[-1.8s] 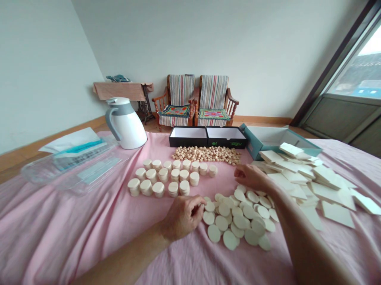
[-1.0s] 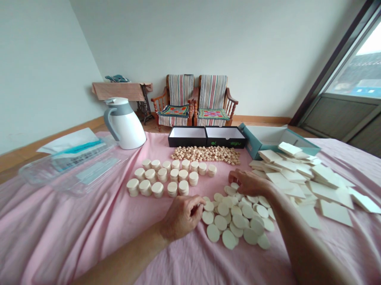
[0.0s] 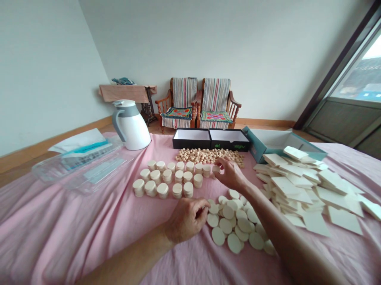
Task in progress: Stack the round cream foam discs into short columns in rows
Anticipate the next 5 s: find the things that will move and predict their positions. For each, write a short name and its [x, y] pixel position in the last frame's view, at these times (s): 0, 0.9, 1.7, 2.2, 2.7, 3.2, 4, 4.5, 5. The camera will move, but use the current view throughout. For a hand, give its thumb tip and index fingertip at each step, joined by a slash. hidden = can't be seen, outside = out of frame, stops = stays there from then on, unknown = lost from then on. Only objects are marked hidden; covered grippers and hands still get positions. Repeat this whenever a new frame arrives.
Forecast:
round cream foam disc: [233, 194] [233, 194] [233, 194] [233, 194] [235, 194] [229, 175] [225, 177] hidden hidden
round cream foam disc: hidden hidden hidden hidden hidden [237, 194] [235, 189] [225, 176] [227, 176]
left hand: [205, 210]/[211, 210] [205, 210]/[210, 211] [205, 210]/[211, 211] [207, 207]/[212, 207] [225, 212]/[229, 211] [230, 210]/[230, 209] [226, 208]/[229, 208] [225, 207]/[228, 207] [229, 214]/[230, 206]
right hand: [218, 171]/[216, 167] [217, 172]/[216, 164] [226, 177]/[219, 170] [245, 195]/[229, 189] [245, 195]/[229, 193] [232, 178]/[230, 175] [238, 190]/[231, 185] [229, 178]/[223, 175] [233, 186]/[231, 184]

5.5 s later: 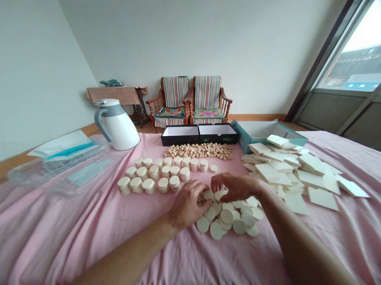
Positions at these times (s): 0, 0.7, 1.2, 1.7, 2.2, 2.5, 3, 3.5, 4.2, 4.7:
round cream foam disc: [220, 194] [222, 177] [215, 165] [214, 166] [214, 166] [214, 166] hidden hidden hidden hidden
round cream foam disc: hidden hidden hidden hidden [227, 173] [227, 173] [214, 165] stops
left hand: [210, 201]/[211, 193] [206, 196]/[207, 190] [206, 196]/[207, 185] [205, 193]/[204, 176] [203, 191]/[206, 182] [201, 191]/[206, 184] [202, 191]/[206, 186] stops
right hand: [225, 198]/[216, 194] [225, 180]/[224, 177] [216, 167]/[216, 163] [210, 182]/[209, 182] [227, 171]/[225, 172] [230, 176]/[226, 172] [217, 167]/[215, 164] [216, 171]/[214, 162] [225, 176]/[223, 172] [223, 174]/[221, 169]

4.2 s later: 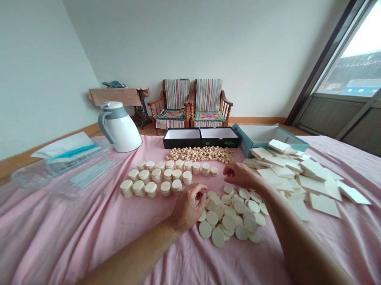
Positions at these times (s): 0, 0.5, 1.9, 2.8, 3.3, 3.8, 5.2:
round cream foam disc: [226, 177] [223, 174] [214, 168] hidden hidden hidden hidden
round cream foam disc: hidden hidden [213, 189] [214, 168] [214, 168] [214, 168] hidden
round cream foam disc: hidden hidden hidden hidden [224, 187] [225, 183] [214, 167]
right hand: [227, 180]/[225, 176] [225, 178]/[223, 173] [220, 192]/[214, 188] [230, 194]/[223, 192] [227, 186]/[224, 187] [230, 185]/[223, 180] [234, 195]/[230, 193]

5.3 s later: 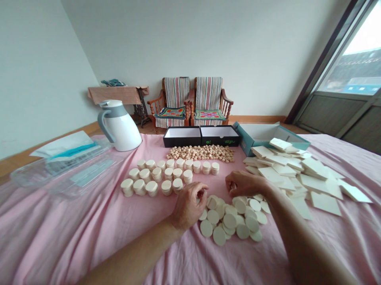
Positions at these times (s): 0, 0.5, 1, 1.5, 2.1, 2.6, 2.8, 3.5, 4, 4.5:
round cream foam disc: [232, 188] [228, 184] [225, 184] [218, 162] [215, 164] [215, 164] [215, 164] [214, 166] [213, 167] [210, 157]
right hand: [234, 193]/[231, 193] [234, 188]/[227, 183] [231, 188]/[225, 183] [221, 165]/[219, 162] [228, 156]/[228, 163] [225, 163]/[224, 164] [221, 169]/[221, 163] [215, 172]/[213, 160] [213, 169]/[213, 169] [212, 162]/[210, 159]

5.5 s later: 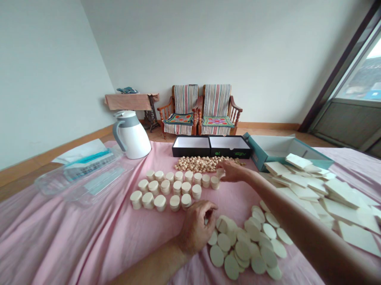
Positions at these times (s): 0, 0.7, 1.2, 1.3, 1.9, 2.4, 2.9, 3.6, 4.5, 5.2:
round cream foam disc: [215, 180] [215, 180] [217, 180] [217, 181] [215, 182] [212, 174] stops
left hand: [212, 214]/[219, 212] [213, 215]/[219, 212] [213, 215]/[219, 212] [213, 214]/[219, 212] [212, 215]/[219, 213] [212, 215]/[219, 212] [212, 215]/[219, 212] [212, 214]/[219, 213] [215, 214]/[221, 212] [222, 218]/[226, 215]
right hand: [223, 178]/[219, 171] [213, 183]/[212, 177] [215, 183]/[213, 176] [215, 185]/[212, 176] [217, 187]/[213, 180] [216, 179]/[209, 174] [215, 178]/[210, 171] [221, 176]/[219, 174] [237, 190]/[232, 190] [236, 198]/[230, 197]

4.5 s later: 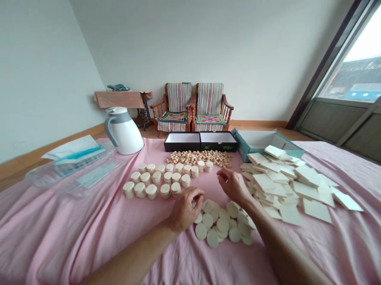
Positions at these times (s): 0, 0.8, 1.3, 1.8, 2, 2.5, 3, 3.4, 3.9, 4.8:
round cream foam disc: hidden [206, 199] [200, 187] [203, 191] [210, 186] [203, 179] [203, 177] [202, 177] [202, 177] hidden
round cream foam disc: hidden hidden hidden hidden [208, 198] [208, 198] [208, 198] [208, 198] [208, 186] [202, 176]
left hand: [200, 198]/[206, 197] [206, 201]/[209, 199] [204, 191]/[203, 184] [201, 190]/[200, 185] [197, 190]/[198, 184] [189, 187]/[189, 180] [186, 182]/[185, 177] [187, 183]/[186, 177] [187, 183]/[187, 178] [188, 184]/[189, 179]
right hand: [221, 178]/[217, 178] [220, 185]/[215, 184] [204, 196]/[203, 191] [205, 196]/[203, 188] [211, 189]/[209, 183] [211, 182]/[205, 177] [214, 186]/[205, 186] [217, 201]/[204, 200] [212, 189]/[208, 186] [203, 181]/[199, 177]

